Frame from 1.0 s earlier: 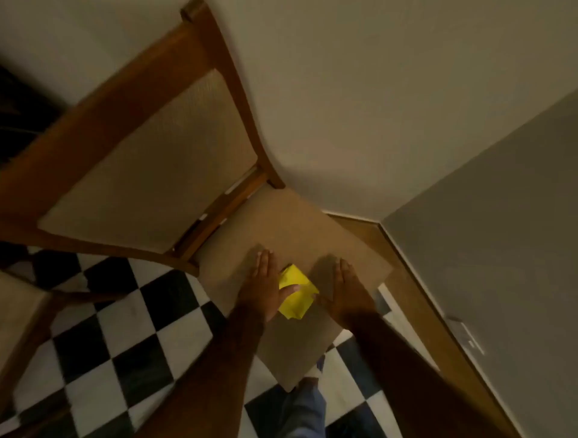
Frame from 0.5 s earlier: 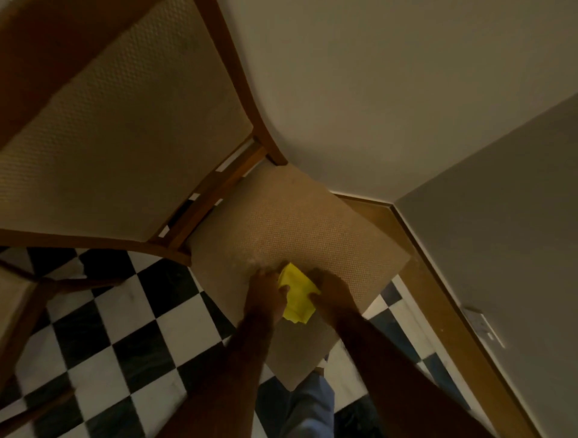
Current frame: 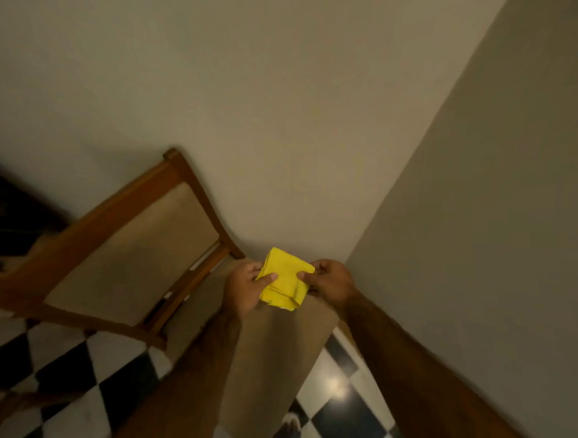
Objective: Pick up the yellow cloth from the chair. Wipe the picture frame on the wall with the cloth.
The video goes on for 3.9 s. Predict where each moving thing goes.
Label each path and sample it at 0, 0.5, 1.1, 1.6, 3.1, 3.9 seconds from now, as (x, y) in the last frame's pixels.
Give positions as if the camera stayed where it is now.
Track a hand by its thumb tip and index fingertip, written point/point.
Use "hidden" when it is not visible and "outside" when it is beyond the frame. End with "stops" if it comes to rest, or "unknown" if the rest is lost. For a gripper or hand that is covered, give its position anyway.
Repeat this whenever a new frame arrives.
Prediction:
folded yellow cloth: (285, 278) outside hidden hidden hidden hidden
left hand: (275, 278)/(265, 271) outside unknown
right hand: (298, 277)/(304, 274) outside unknown

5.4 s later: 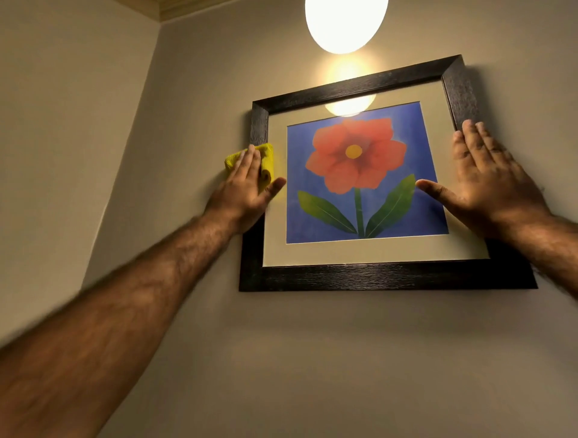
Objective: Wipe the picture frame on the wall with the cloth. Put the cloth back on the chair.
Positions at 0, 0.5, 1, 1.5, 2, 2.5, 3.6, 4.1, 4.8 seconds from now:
folded yellow cloth: (251, 165) (247, 205) (250, 157) (247, 208) (250, 168) (247, 204) (241, 211) (142, 238) outside
left hand: (281, 179)/(254, 151) (278, 233)/(251, 194) (282, 169)/(253, 143) (279, 237)/(251, 197) (279, 183)/(252, 156) (275, 216)/(253, 189) (238, 192)/(225, 192) (129, 220)/(117, 215) outside
right hand: (423, 180)/(465, 130) (422, 180)/(465, 129) (422, 180)/(464, 130) (422, 180)/(464, 130) (422, 179)/(465, 129) (420, 180)/(464, 130) (400, 193)/(440, 137) (136, 242)/(168, 235) outside

